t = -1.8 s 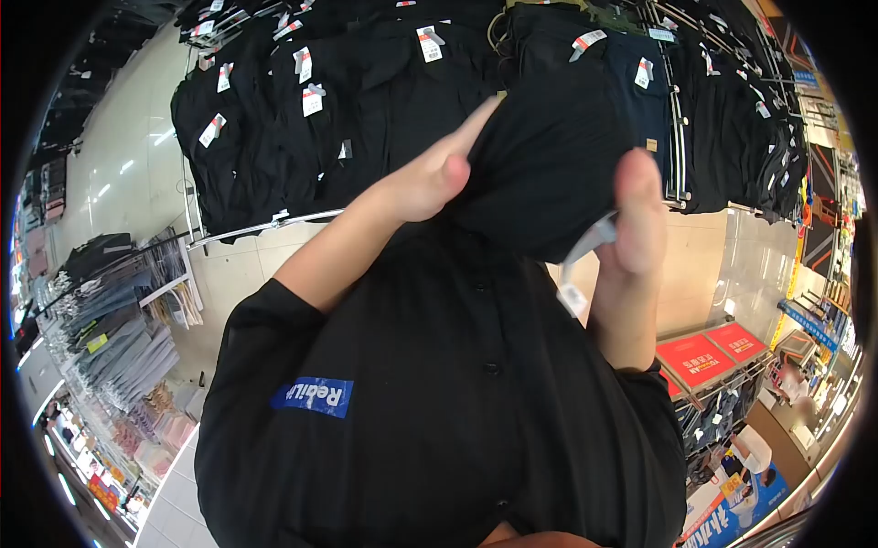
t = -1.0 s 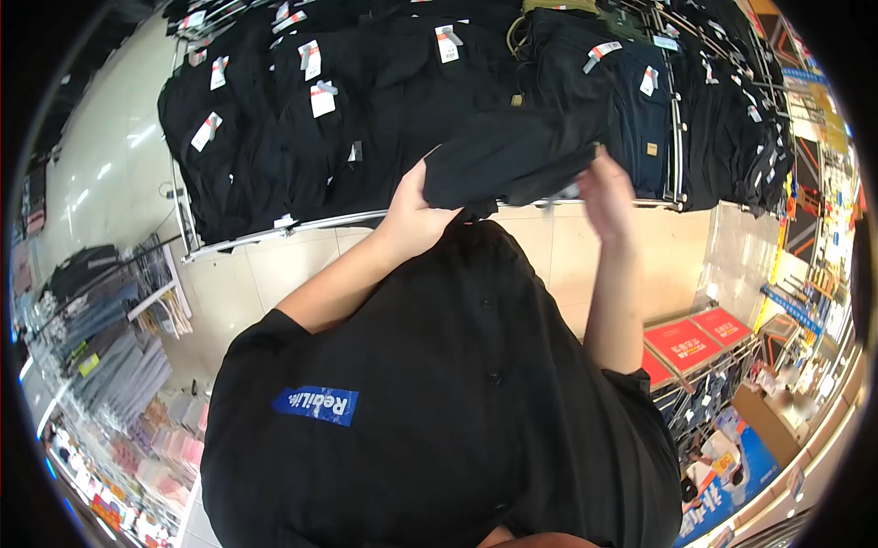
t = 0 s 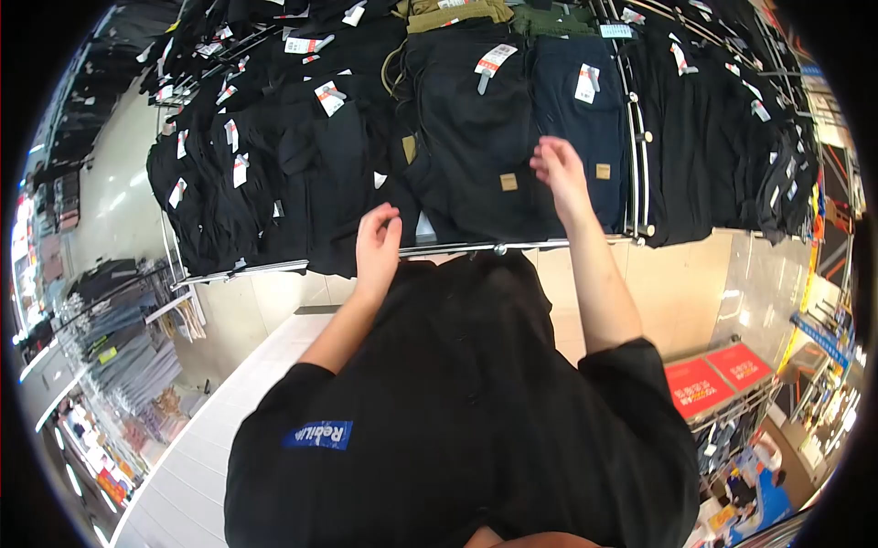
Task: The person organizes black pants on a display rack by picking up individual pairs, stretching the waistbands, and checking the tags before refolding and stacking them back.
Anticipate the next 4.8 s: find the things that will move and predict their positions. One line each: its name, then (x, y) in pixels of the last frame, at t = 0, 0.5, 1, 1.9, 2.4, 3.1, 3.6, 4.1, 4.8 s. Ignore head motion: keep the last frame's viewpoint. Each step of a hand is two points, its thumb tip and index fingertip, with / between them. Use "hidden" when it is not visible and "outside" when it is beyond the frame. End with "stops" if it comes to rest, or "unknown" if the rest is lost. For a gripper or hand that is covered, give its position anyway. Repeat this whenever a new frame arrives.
black drawstring pants with tan patch: (473, 144) (479, 149) (544, 186) (574, 260) (500, 247) (503, 231) (588, 213) (536, 239) (489, 311)
left hand: (398, 222)/(396, 212) (420, 267)/(421, 262) (447, 253)/(395, 190) (449, 266)/(448, 248) (328, 298)/(294, 298) (321, 215)/(303, 215) (558, 282)/(548, 198) (417, 213)/(459, 174) (475, 366)/(483, 306)
right hand: (543, 147)/(539, 142) (499, 78)/(505, 66) (611, 219)/(623, 170) (735, 323)/(762, 310) (708, 328)/(738, 321) (749, 295)/(747, 287) (611, 269)/(647, 266) (574, 329)/(646, 268) (523, 369)/(535, 351)

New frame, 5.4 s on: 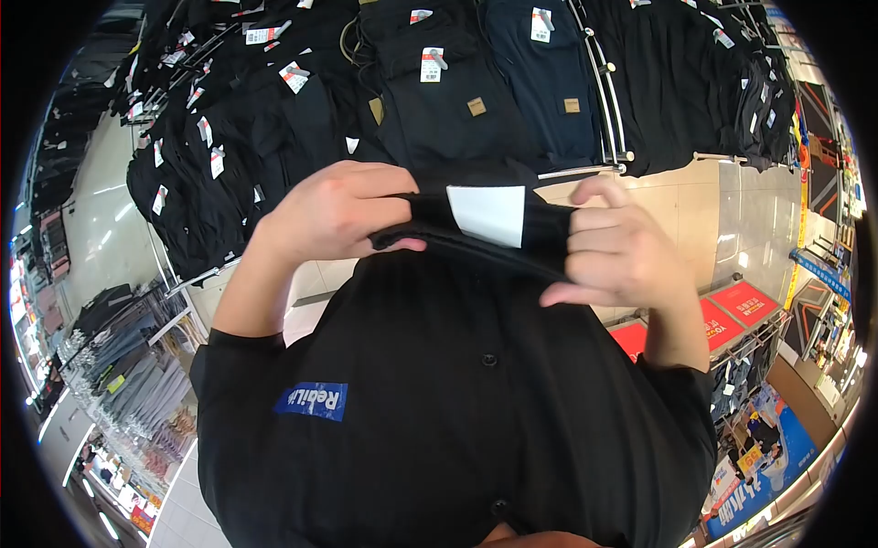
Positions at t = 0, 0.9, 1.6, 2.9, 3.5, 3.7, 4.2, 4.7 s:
black drawstring pants with tan patch: (480, 247) (514, 117) (488, 166) (476, 199) (504, 163) (510, 154) (521, 104) (526, 197)
left hand: (412, 257)/(388, 222) (431, 106)/(392, 50) (465, 50)/(517, 61) (485, 147)/(530, 144) (381, 105)/(473, 132) (343, 118)/(445, 130) (341, 89)/(359, 94) (506, 8)/outside
right hand: (546, 307)/(600, 273) (643, 129)/(614, 99) (633, 134)/(611, 109) (587, 192)/(594, 179) (659, 137)/(646, 130) (656, 135)/(644, 123) (701, 157)/(695, 140) (556, 121)/(569, 36)

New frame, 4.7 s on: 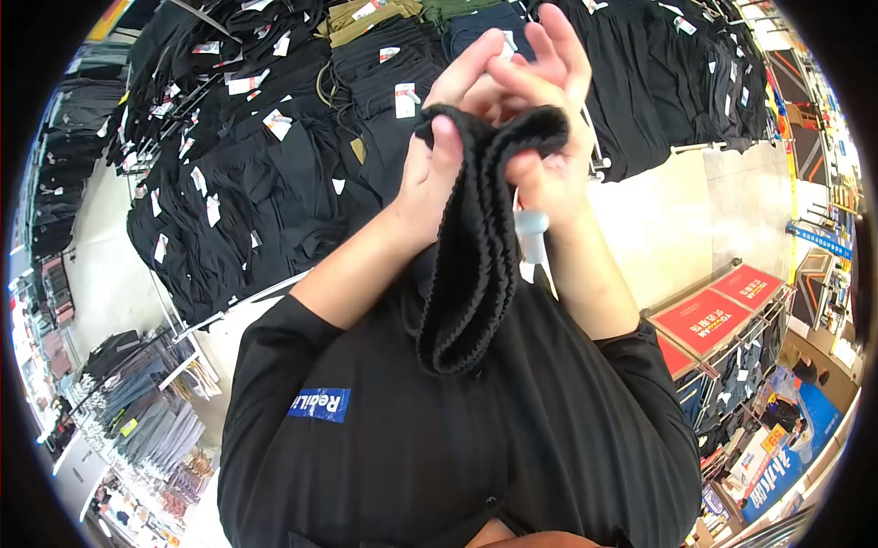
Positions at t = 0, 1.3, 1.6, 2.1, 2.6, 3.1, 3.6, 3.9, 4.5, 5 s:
black drawstring pants with tan patch: (473, 226) (435, 229) (426, 205) (421, 170) (420, 83) (444, 148) (432, 136) (424, 135) (424, 140) (394, 126)
left hand: (429, 62)/(484, 34) (385, 297)/(387, 251) (386, 261)/(373, 209) (340, 119)/(322, 132) (394, 107)/(401, 72) (335, 115)/(388, 99) (349, 111)/(341, 94) (353, 86)/(342, 93) (432, 199)/(431, 190) (373, 212)/(372, 209)
right hand: (488, 156)/(488, 75) (514, 263)/(482, 205) (507, 247)/(495, 204) (484, 182)/(517, 161) (402, 137)/(389, 37) (513, 161)/(505, 108) (484, 91)/(488, 58) (453, 74)/(465, 63) (486, 159)/(494, 148) (431, 188)/(434, 177)

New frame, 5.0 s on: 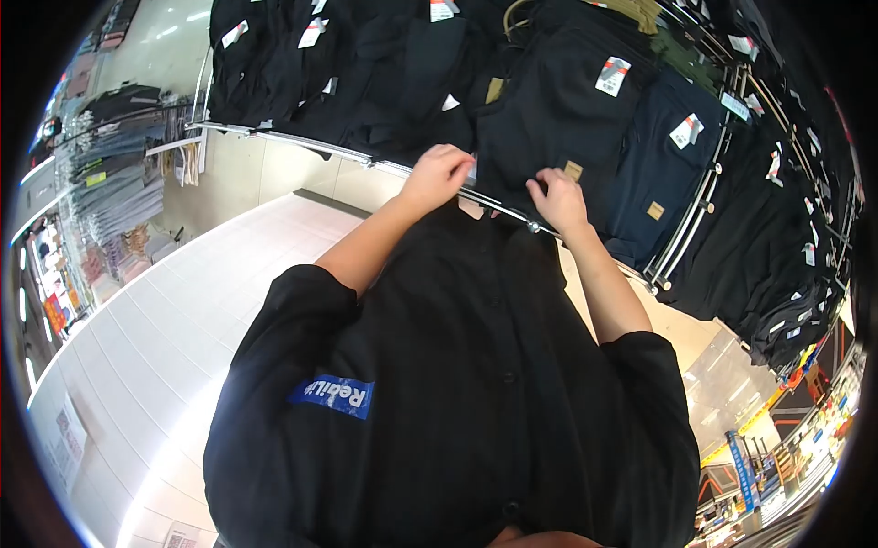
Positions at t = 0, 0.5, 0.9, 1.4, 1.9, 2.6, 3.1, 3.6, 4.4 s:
black pants with small white logo: (412, 79) (391, 77) (302, 71) (282, 105) (273, 135) (179, 190) (264, 220) (235, 168) (223, 129)
left hand: (468, 166)/(469, 162) (349, 155)/(354, 155) (299, 74)/(348, 84) (315, 133)/(347, 108) (301, 190)/(317, 156) (153, 185)/(241, 174) (302, 227)/(348, 204) (238, 114)/(288, 92) (191, 126)/(187, 116)
right hand: (531, 185)/(540, 177) (422, 54)/(450, 56) (339, 111)/(347, 96) (305, 169)/(325, 116) (378, 195)/(433, 150) (276, 344)/(292, 237) (295, 266)/(274, 259) (397, 205)/(369, 203) (435, 175)/(445, 179)

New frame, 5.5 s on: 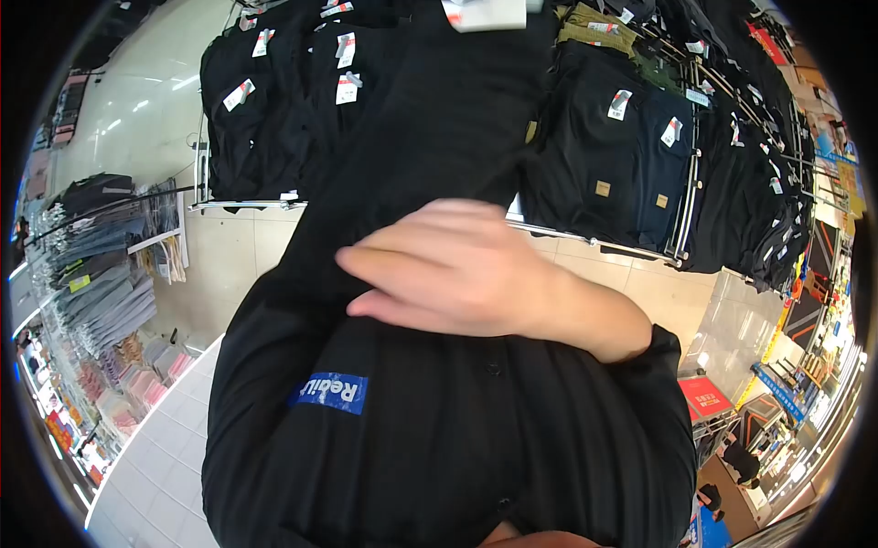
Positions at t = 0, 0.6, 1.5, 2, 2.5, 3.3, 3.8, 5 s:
black pants with small white logo: (439, 123) (437, 249) (560, 204) (529, 251) (519, 173) (469, 292) (479, 99) (308, 83)
plain black pants with price tag: (336, 121) (336, 121) (336, 121) (336, 121) (336, 121) (336, 121) (336, 121) (245, 132)
left hand: (459, 60)/(468, 48) (576, 236)/(594, 245) (517, 217)/(541, 155) (504, 215)/(489, 200) (372, 95)/(347, 93) (131, 402)/(151, 392) (405, 6)/outside (308, 182)/(316, 184)
right hand: (376, 302)/(364, 262) (589, 255)/(548, 221) (586, 207)/(598, 190) (566, 282)/(539, 257) (649, 200)/(667, 199) (784, 410)/(781, 403) (580, 37)/(599, 23) (318, 124)/(359, 107)

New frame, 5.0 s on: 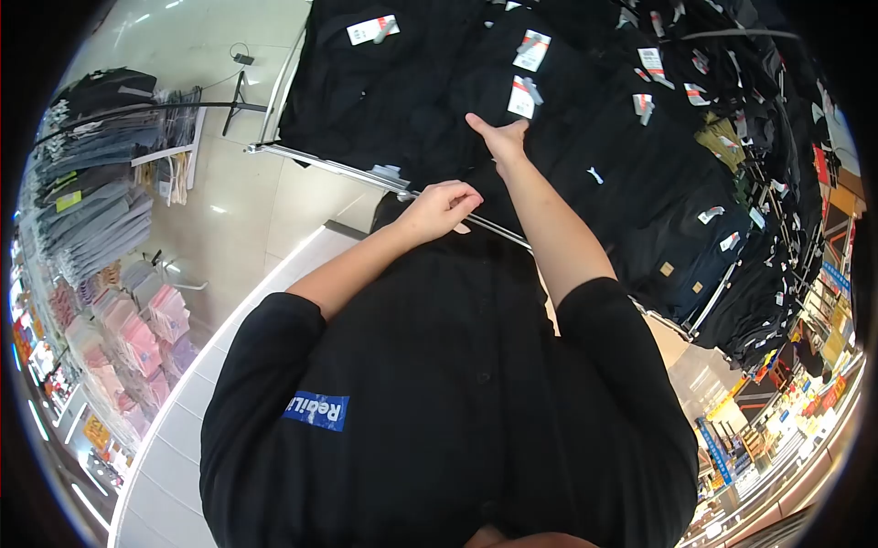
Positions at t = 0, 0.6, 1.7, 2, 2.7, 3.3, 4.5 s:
plain black pants with price tag: (480, 137) (493, 142) outside (480, 234) (617, 329) (662, 335) (588, 304)
left hand: (475, 201)/(476, 202) (465, 109)/(513, 138) (501, 85)/(537, 92) (346, 85)/(402, 63) (611, 192)/(664, 136) (504, 153)/(503, 152) (437, 243)/(381, 185)
right hand: (474, 118)/(518, 117) (583, 214)/(572, 162) (513, 215)/(530, 196) (608, 199)/(617, 185) (712, 506)/(706, 467) (721, 301)/(739, 279) (690, 341)/(710, 352)

